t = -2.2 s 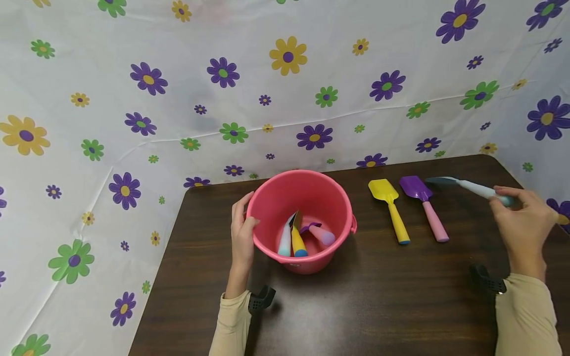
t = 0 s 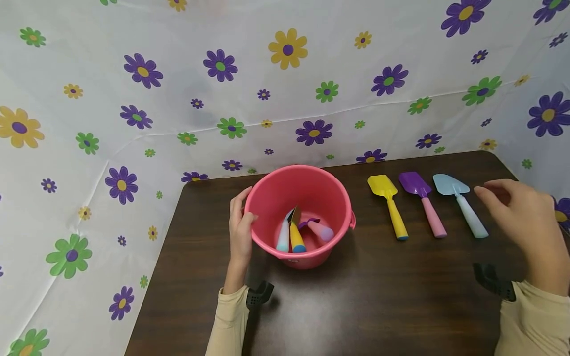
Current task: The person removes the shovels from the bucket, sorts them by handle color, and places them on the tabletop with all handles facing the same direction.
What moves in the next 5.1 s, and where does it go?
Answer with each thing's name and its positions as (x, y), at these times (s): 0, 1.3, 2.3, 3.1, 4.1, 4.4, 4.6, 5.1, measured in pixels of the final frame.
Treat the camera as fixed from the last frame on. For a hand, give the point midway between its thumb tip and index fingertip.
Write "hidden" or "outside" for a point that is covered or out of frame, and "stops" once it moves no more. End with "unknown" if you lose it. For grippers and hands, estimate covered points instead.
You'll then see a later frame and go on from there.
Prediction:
purple shovel with pink handle: (314, 226) (314, 226) (314, 226) (303, 219) (306, 221) (311, 221) (314, 220) (335, 209)
right hand: (490, 190) (430, 193) (315, 224) (305, 242) (303, 231) (308, 225) (315, 220) (356, 206)

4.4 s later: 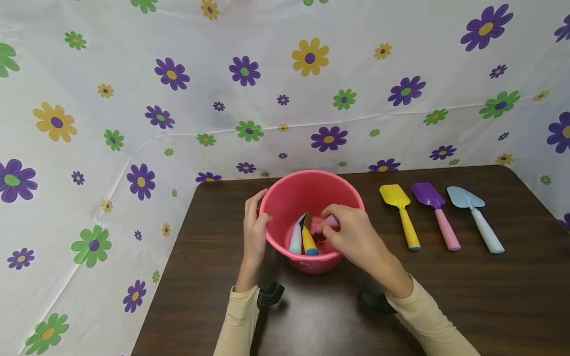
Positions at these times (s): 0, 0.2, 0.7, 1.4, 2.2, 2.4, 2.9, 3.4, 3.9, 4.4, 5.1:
purple shovel with pink handle: (324, 224) (327, 224) (351, 212) (430, 205) (454, 223) (453, 230) (447, 245) (452, 253) (447, 257) (435, 279) (433, 278)
right hand: (322, 228) (330, 223) (373, 211) (475, 205) (494, 221) (487, 225) (466, 245) (476, 262) (471, 276) (446, 301) (442, 274)

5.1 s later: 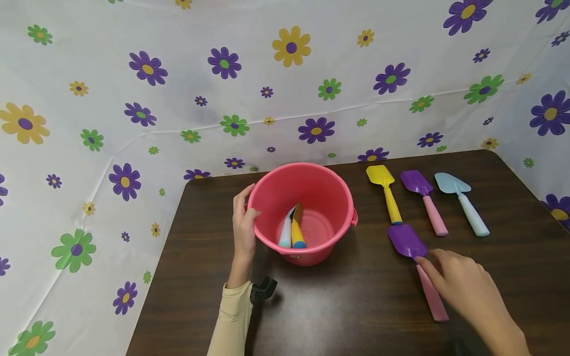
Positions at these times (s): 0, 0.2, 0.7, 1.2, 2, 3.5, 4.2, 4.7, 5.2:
green shovel with yellow handle: (297, 227) (297, 227) (297, 227) (297, 227) (297, 227) (295, 226) (295, 225) (295, 224) (303, 216)
right hand: (428, 261) (421, 251) (413, 239) (406, 231) (369, 224) (287, 243) (289, 249) (293, 245) (304, 225)

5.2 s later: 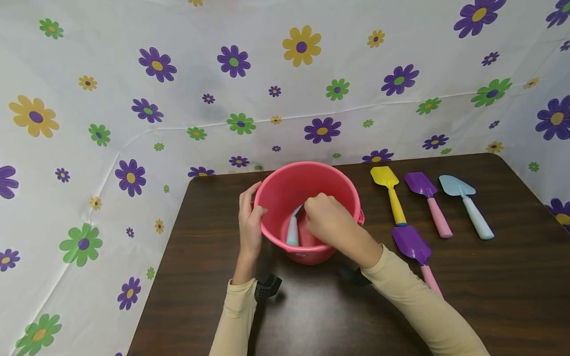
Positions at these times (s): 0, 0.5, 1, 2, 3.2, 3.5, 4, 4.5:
green shovel with yellow handle: (308, 215) (317, 206) (356, 189) (482, 194) (499, 263) (496, 266) (482, 274) (476, 274)
right hand: (310, 224) (318, 214) (370, 195) (510, 205) (529, 279) (518, 283) (492, 297) (489, 294)

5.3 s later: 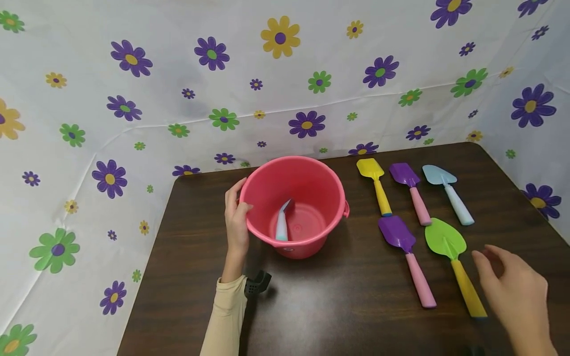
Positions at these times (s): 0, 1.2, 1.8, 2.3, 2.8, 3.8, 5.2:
light blue toy shovel: (281, 218) (281, 218) (281, 218) (281, 218) (284, 213) (290, 203) (309, 186)
right hand: (489, 256) (392, 206) (306, 209) (277, 226) (266, 234) (281, 240) (308, 187)

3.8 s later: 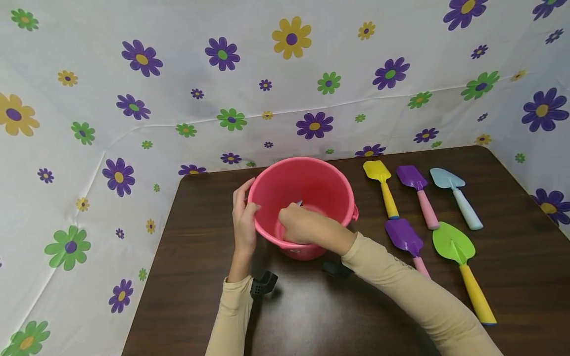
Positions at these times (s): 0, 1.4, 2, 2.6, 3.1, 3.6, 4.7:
light blue toy shovel: (297, 205) (317, 188) (357, 176) (434, 174) (494, 190) (520, 213) hidden
right hand: (288, 242) (317, 189) (376, 181) (466, 183) (530, 200) (556, 224) unknown

